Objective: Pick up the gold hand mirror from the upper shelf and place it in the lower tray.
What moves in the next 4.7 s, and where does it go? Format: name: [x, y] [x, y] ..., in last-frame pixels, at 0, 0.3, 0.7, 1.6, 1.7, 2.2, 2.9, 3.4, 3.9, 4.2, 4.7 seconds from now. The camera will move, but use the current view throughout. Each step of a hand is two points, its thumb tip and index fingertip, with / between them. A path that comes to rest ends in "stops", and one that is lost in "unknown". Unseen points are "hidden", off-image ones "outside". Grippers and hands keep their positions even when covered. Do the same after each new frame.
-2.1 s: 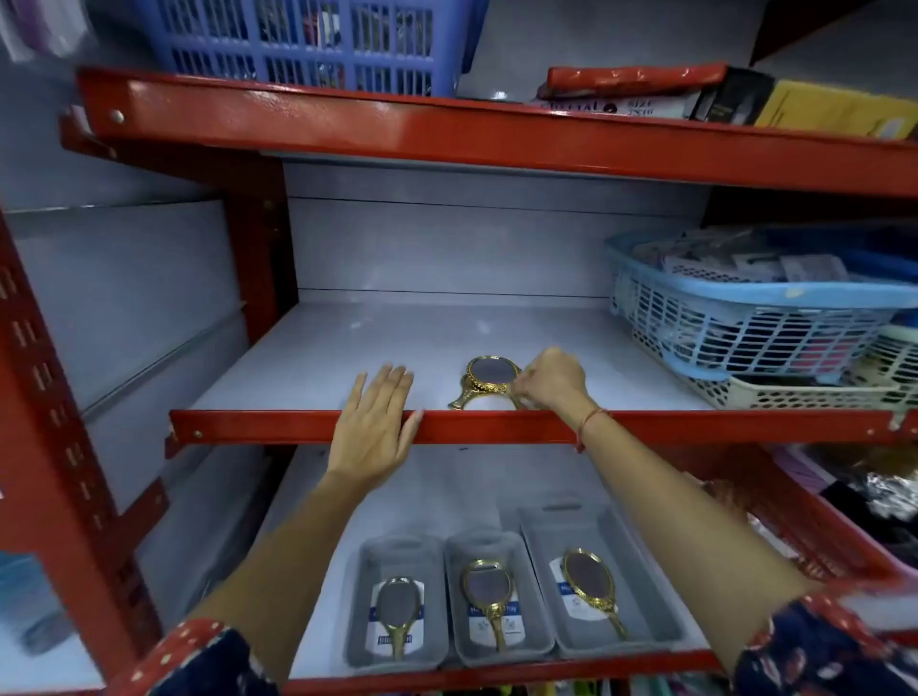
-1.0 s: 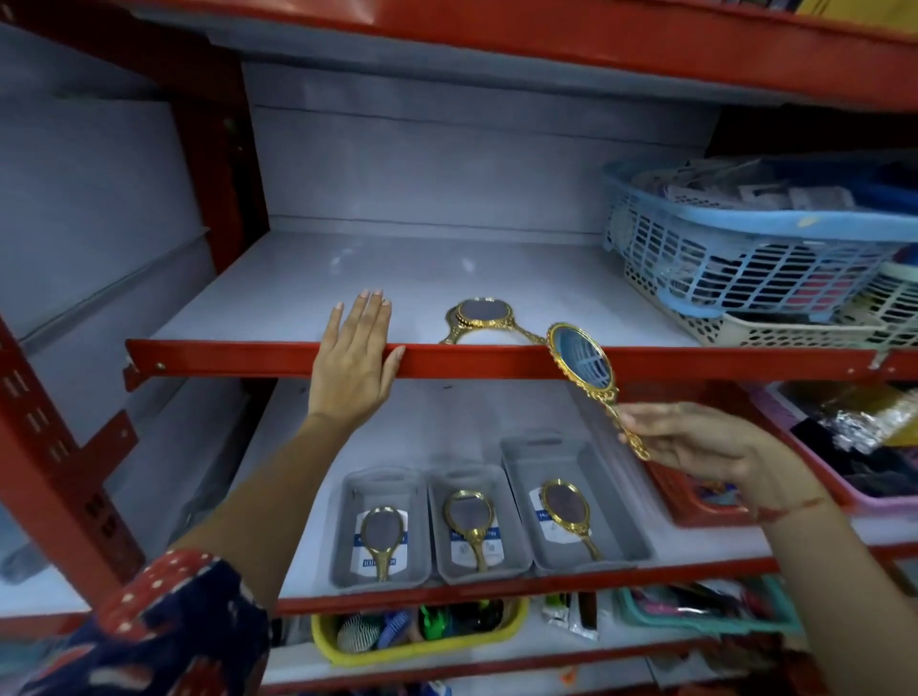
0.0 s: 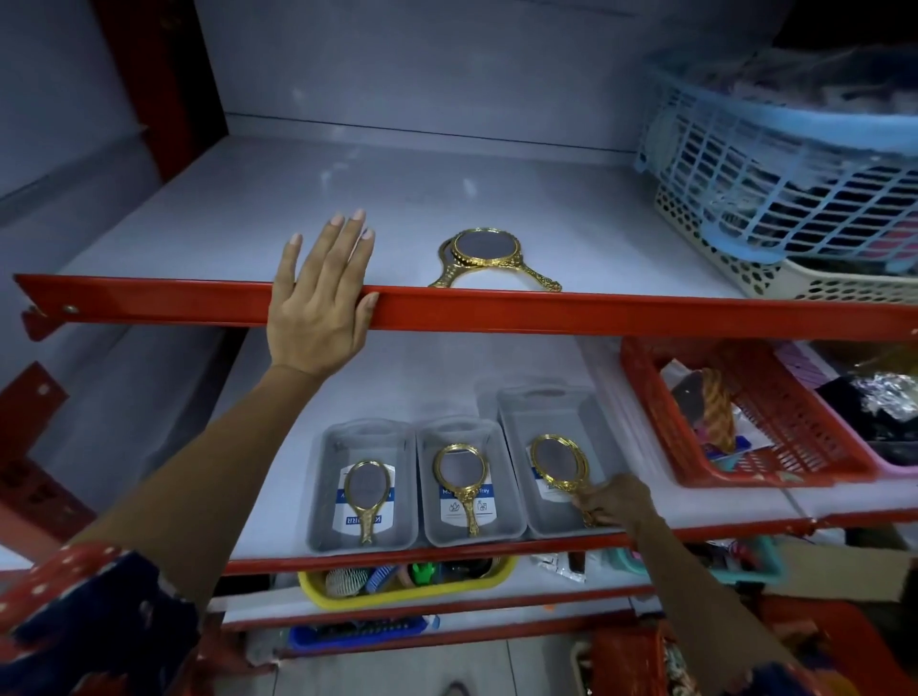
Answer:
round gold hand mirror: [489, 248] [489, 248] [485, 247] [502, 220] [511, 229] [485, 413] [457, 476] [449, 478] stops
small gold hand mirror: [452, 261] [452, 261] [452, 261] [452, 261] [452, 261] [452, 261] [452, 261] [452, 261] [449, 249] [449, 241] [468, 233]
right hand: [571, 507]/[592, 513] [579, 461]/[584, 458] [537, 282]/[538, 277] [548, 261]/[538, 253] [558, 283]/[545, 271] [529, 459]/[516, 446] [485, 497]/[485, 505] [475, 378]/[478, 376] [439, 258]/[484, 260] [460, 273]/[479, 259] [485, 275]/[485, 268]

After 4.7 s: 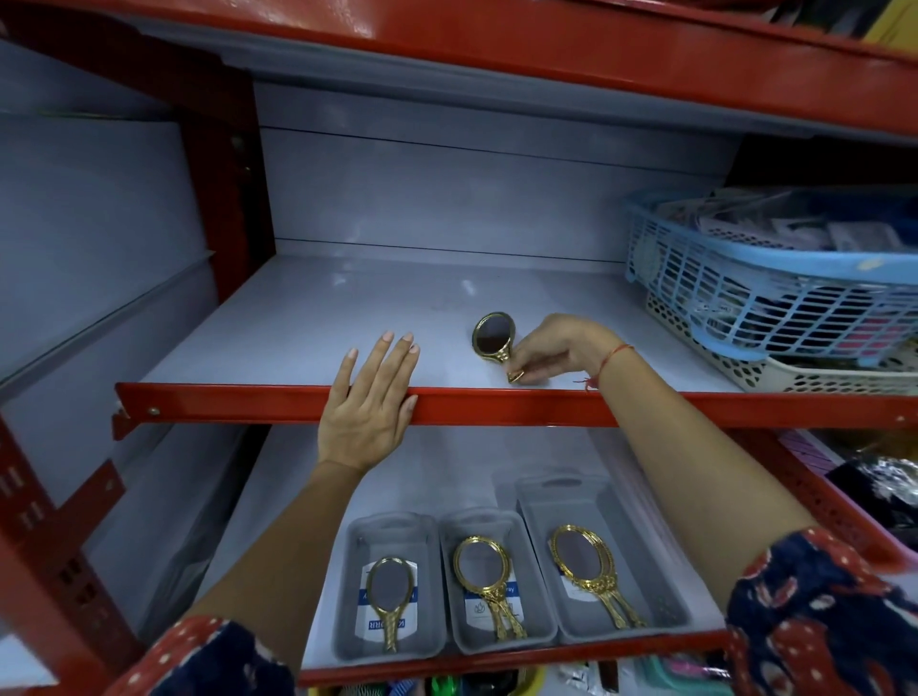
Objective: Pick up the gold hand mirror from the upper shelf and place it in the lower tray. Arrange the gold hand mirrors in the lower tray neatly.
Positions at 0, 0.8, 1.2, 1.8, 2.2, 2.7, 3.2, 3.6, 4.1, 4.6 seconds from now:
small gold hand mirror: [495, 339] [449, 525] [395, 571] [390, 590] stops
left hand: [409, 382]/[405, 336] [388, 476]/[381, 421] [358, 521]/[383, 535] [347, 555]/[374, 582] [360, 529]/[384, 585] [457, 561]/[485, 588] [468, 541]/[483, 583] [466, 532]/[496, 575] [568, 554]/[573, 565] [569, 553]/[577, 579]
right hand: [509, 374]/[510, 368] [467, 590]/[460, 574] [403, 602]/[405, 604] [412, 615]/[408, 628] [409, 619]/[406, 620] [500, 583]/[499, 596] [501, 583]/[494, 590] [518, 573]/[518, 579] [628, 576]/[636, 579] [603, 580]/[607, 589]

